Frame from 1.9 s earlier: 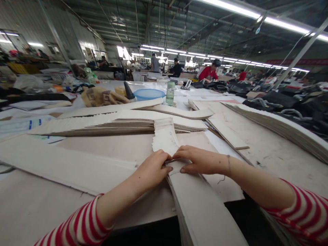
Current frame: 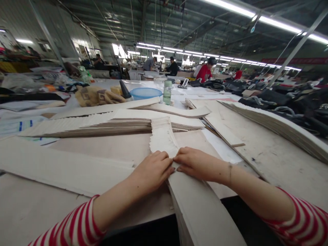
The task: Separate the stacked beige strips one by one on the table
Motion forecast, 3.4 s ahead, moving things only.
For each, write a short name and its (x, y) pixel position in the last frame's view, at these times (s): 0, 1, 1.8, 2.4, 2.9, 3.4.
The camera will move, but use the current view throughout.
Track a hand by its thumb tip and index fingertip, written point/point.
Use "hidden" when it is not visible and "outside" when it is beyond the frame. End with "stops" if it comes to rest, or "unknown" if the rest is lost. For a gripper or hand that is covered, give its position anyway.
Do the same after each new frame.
beige strip with folded end: (200, 208) (199, 208) (199, 188) (91, 159) (63, 161) (63, 161)
staggered stack of beige strips: (163, 140) (163, 140) (163, 140) (163, 140) (163, 140) (170, 153)
left hand: (175, 169)/(173, 169) (169, 162)/(170, 165) (196, 225)/(206, 205) outside/(7, 120) (134, 159)/(140, 149) (184, 185)/(185, 174)
right hand: (179, 168)/(176, 167) (182, 167)/(179, 155) (185, 147)/(186, 156) (172, 164)/(169, 167) (189, 155)/(187, 150) (196, 188)/(194, 173)

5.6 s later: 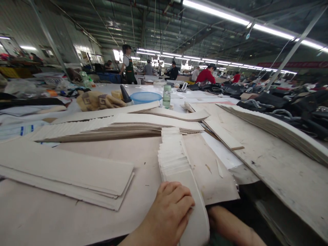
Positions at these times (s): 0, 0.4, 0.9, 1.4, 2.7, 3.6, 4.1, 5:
staggered stack of beige strips: (175, 164) (174, 151) stops
bunch of beige strips with rounded end: hidden (191, 214) (189, 211) (188, 216) (191, 223) (189, 218) stops
left hand: (190, 210)/(196, 210) (180, 197)/(193, 190) (180, 189)/(176, 160) (176, 186)/(174, 176) (184, 177)/(190, 174) (181, 180)/(189, 175) (174, 183)/(176, 178) (167, 187)/(166, 180)

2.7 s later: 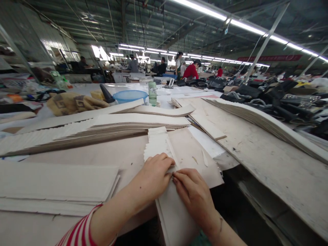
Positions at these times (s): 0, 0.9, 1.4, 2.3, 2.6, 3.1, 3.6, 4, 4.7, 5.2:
bunch of beige strips with rounded end: (176, 215) (175, 211) (175, 211) (173, 210) (172, 211) (170, 213) (167, 215) (170, 216) stops
left hand: (169, 173)/(175, 168) (166, 176)/(174, 169) (159, 179)/(162, 175) (152, 185)/(151, 178) (152, 185)/(151, 181) (146, 194)/(154, 179) (139, 170)/(147, 165) (145, 173)/(152, 170) (164, 163)/(165, 152) (164, 167)/(172, 161)
right hand: (178, 181)/(172, 175) (175, 176)/(168, 156) (174, 177)/(164, 173) (162, 183)/(152, 177) (162, 182)/(153, 178) (162, 186)/(156, 185) (159, 186)/(154, 177) (161, 187)/(155, 176) (164, 190)/(158, 177) (164, 190)/(159, 177)

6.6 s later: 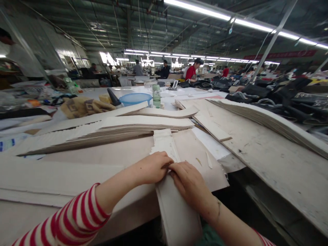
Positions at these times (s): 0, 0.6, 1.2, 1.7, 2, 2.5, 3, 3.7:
bunch of beige strips with rounded end: (177, 212) (178, 205) stops
left hand: (168, 169)/(173, 171) (163, 175)/(169, 167) (164, 174)/(168, 171) (159, 181)/(159, 169) (159, 181)/(160, 170) (158, 181)/(160, 174) (151, 187)/(160, 173) (159, 188)/(154, 168)
right hand: (175, 175)/(168, 171) (171, 173)/(166, 165) (171, 174)/(171, 171) (170, 174)/(166, 168) (170, 174)/(161, 169) (168, 174)/(160, 173) (170, 176)/(165, 175) (172, 175)/(175, 169)

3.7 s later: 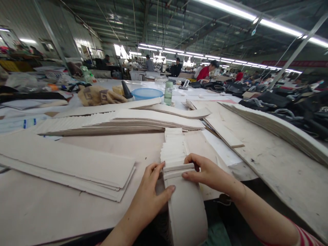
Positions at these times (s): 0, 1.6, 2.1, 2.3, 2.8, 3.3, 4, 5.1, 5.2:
staggered stack of beige strips: (175, 146) (175, 146) (175, 146) (175, 146) (175, 146) (174, 156) (173, 151) (169, 147) (169, 147)
bunch of beige strips with rounded end: (187, 205) (186, 186) (75, 199) (45, 159) (53, 159) stops
left hand: (170, 185)/(166, 165) (183, 207)/(178, 205) outside outside (141, 156)/(148, 144) (191, 189)/(197, 180) (179, 195)/(187, 177) (174, 176)/(172, 175) (173, 176)/(172, 176)

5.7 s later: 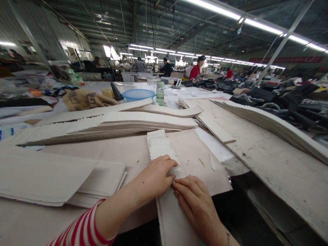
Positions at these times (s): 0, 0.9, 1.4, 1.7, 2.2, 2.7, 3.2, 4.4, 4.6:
left hand: (170, 176)/(179, 169) (175, 181)/(179, 178) (169, 178)/(175, 174) (164, 179)/(165, 173) (163, 179)/(165, 180) (159, 186)/(160, 179) (153, 197)/(162, 180) (161, 157)/(161, 159) (170, 162)/(170, 153)
right hand: (180, 192)/(173, 184) (181, 190)/(174, 186) (177, 182)/(173, 159) (174, 183)/(166, 172) (173, 182)/(168, 179) (167, 186)/(163, 179) (167, 187)/(162, 182) (167, 191)/(161, 177) (168, 190)/(161, 178)

